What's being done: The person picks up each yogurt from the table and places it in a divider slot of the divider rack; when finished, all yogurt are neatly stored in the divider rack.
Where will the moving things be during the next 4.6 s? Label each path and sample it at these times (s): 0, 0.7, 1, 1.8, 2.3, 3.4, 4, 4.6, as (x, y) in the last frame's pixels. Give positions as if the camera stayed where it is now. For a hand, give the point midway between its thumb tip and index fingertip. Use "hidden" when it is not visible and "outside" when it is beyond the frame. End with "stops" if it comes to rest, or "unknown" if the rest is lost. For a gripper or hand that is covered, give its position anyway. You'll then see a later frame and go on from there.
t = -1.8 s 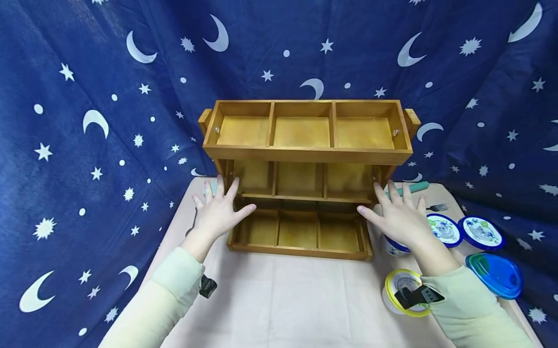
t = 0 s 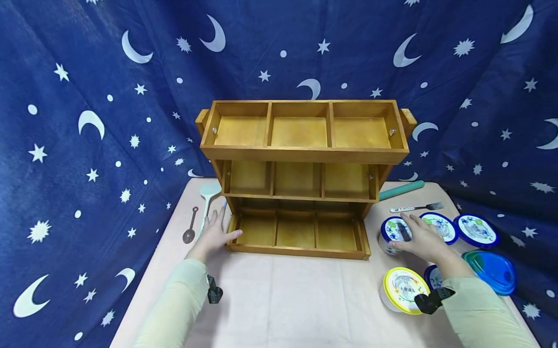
yogurt cup with round blue-rimmed lid: (396, 235) (394, 235) (394, 235) (392, 233) (391, 234) (373, 226) (349, 225) (341, 230)
left hand: (236, 219) (241, 228) (242, 231) stops
right hand: (403, 230) (400, 235) (399, 235) (401, 234) (402, 235) (381, 226) (357, 226) (349, 232)

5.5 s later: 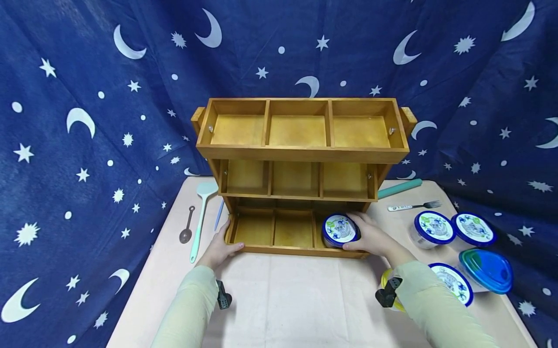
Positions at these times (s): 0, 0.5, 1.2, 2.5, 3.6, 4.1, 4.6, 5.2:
yogurt cup with yellow-rimmed lid: (392, 292) (392, 292) (392, 292) (397, 274) (387, 270) (367, 266) (329, 256) (308, 235)
right hand: (352, 231) (369, 238) (386, 262) (381, 258) (387, 273) (369, 267) (329, 257) (307, 236)

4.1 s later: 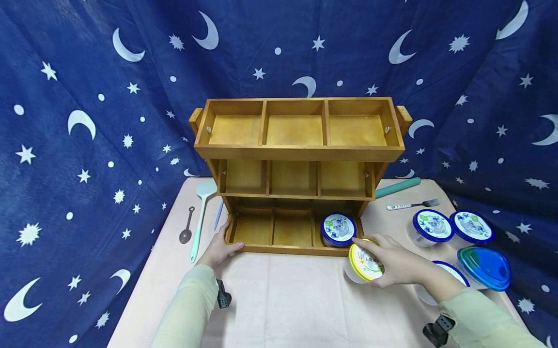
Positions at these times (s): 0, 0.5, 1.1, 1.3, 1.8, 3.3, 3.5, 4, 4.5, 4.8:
yogurt cup with yellow-rimmed lid: (364, 263) (326, 253) (305, 233) (303, 229) (297, 225) stops
right hand: (367, 265) (327, 256) (305, 235) (303, 230) (297, 226) (298, 231) (307, 232) (332, 235) (362, 234) (383, 236)

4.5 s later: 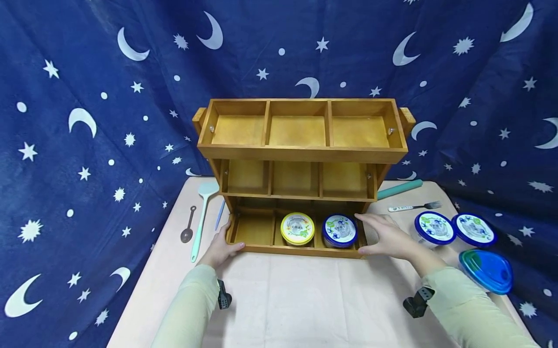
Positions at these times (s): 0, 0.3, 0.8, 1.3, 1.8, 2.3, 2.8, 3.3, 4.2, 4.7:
yogurt cup with round blue-rimmed lid: (444, 285) (444, 285) (444, 285) (444, 285) (438, 286) (415, 274) (413, 271) (412, 270) (378, 259) (345, 257)
right hand: (363, 235) (384, 237) (409, 248) (423, 269) (422, 273) (402, 262) (413, 267) (417, 269) (382, 259) (347, 258)

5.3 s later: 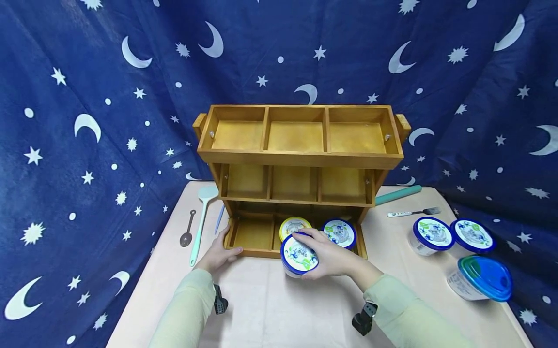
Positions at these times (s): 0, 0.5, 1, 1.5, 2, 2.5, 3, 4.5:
yogurt cup with round blue-rimmed lid: (299, 255) (273, 243) (259, 232) (252, 231) (250, 233) (254, 233) stops
right hand: (301, 258) (274, 245) (262, 234) (255, 232) (255, 235) (259, 234) (260, 232) (335, 232)

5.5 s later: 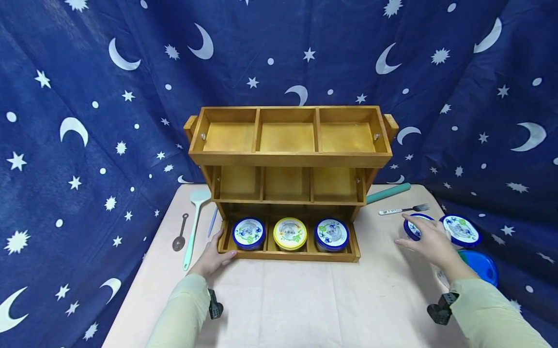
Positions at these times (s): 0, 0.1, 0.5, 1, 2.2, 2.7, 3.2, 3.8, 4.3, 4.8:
yogurt tub with translucent blue-green lid: (471, 270) (471, 270) (471, 270) (466, 271) (461, 257) (435, 231) (411, 211) (380, 199) (367, 193) (358, 191)
right hand: (407, 228) (417, 229) (455, 240) (476, 257) (469, 245) (445, 223) (422, 205) (390, 196) (379, 194) (371, 195)

